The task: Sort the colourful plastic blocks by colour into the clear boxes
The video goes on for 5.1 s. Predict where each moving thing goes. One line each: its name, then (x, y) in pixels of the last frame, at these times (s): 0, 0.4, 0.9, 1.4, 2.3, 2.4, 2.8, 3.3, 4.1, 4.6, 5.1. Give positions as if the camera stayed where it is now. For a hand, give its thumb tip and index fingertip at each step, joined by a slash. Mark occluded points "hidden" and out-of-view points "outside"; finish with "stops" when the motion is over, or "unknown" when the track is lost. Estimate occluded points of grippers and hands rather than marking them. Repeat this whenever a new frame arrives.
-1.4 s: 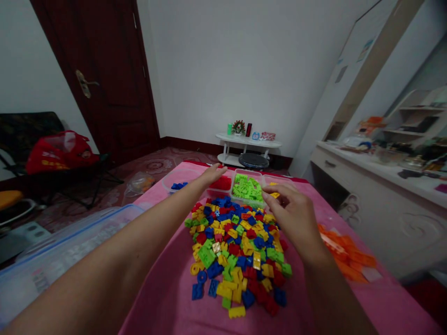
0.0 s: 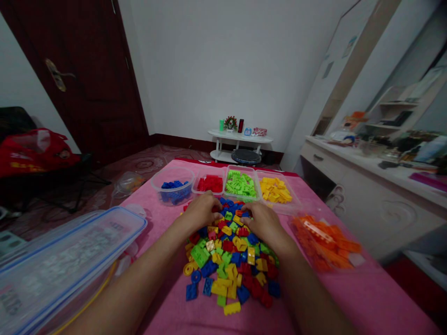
round clear tub of blue blocks: (174, 187) (174, 187) (174, 187) (174, 187) (174, 187) (174, 187) (178, 191) (166, 190) (167, 196) stops
handful of blue blocks: hidden hidden (235, 210) (230, 214) (185, 183) hidden hidden hidden hidden hidden hidden
left hand: (220, 216)/(221, 210) (219, 217)/(217, 212) (235, 201)/(235, 205) (235, 196)/(243, 206) (190, 182)/(191, 179) (182, 183)/(183, 177) (183, 190)/(181, 193) (184, 203)/(181, 202) (237, 222)/(239, 220) (234, 227)/(240, 224) (238, 204)/(239, 205)
right hand: (244, 219)/(242, 212) (254, 224)/(253, 217) (255, 222)/(251, 219) (239, 209)/(232, 202) (244, 202)/(241, 202) (244, 202)/(240, 202) (244, 203)/(239, 202) (260, 199)/(256, 199) (252, 220)/(249, 222) (263, 217)/(257, 208) (253, 195)/(251, 199)

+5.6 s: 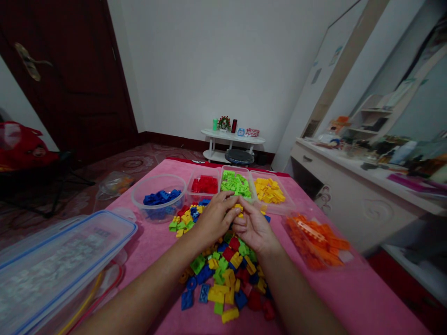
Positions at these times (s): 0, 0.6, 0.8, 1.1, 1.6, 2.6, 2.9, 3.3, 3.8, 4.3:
handful of yellow blocks: (239, 209) (273, 190) (272, 191) hidden hidden hidden hidden hidden hidden hidden
left hand: (239, 209)/(245, 201) (227, 204)/(231, 198) (227, 205)/(231, 199) (228, 211)/(234, 202) (225, 216)/(230, 212) (228, 219)/(224, 214) (231, 203)/(230, 198) (235, 205)/(238, 194) (228, 206)/(234, 202) (228, 223)/(237, 221)
right hand: (237, 195)/(234, 200) (278, 169)/(269, 174) (286, 162)/(271, 173) (258, 181)/(256, 181) (246, 224)/(246, 218) (254, 239)/(246, 233) (242, 207)/(243, 210) (240, 199)/(238, 201) (255, 163)/(250, 166) (266, 214)/(263, 210)

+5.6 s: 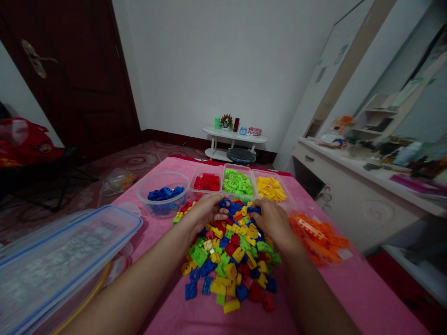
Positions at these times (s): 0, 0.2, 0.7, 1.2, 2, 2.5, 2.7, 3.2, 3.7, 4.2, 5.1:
handful of blue blocks: (237, 207) (236, 205) (166, 167) hidden hidden hidden hidden hidden hidden hidden hidden
handful of blue blocks: hidden hidden hidden hidden (223, 204) (224, 204) (226, 209) (227, 213) (227, 210) (163, 163) hidden
right hand: (255, 212)/(252, 208) (240, 206)/(237, 199) (239, 200)/(234, 198) (242, 200)/(238, 201) (236, 216)/(229, 205) (241, 210)/(235, 208) (236, 206)/(232, 205) (233, 204)/(232, 202) (241, 197)/(243, 195) (243, 196)/(242, 196) (235, 230)/(226, 223)

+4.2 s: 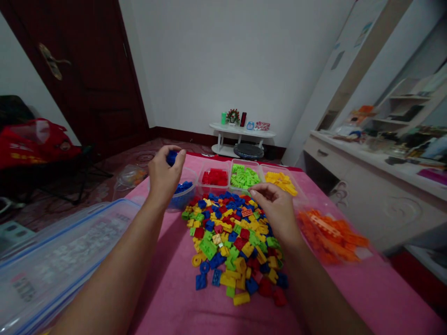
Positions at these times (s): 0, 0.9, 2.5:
left hand: (187, 155)/(185, 153) (219, 214)/(226, 211) (226, 148)/(225, 154)
right hand: (252, 191)/(251, 191) (245, 225)/(235, 218) (267, 187)/(262, 187)

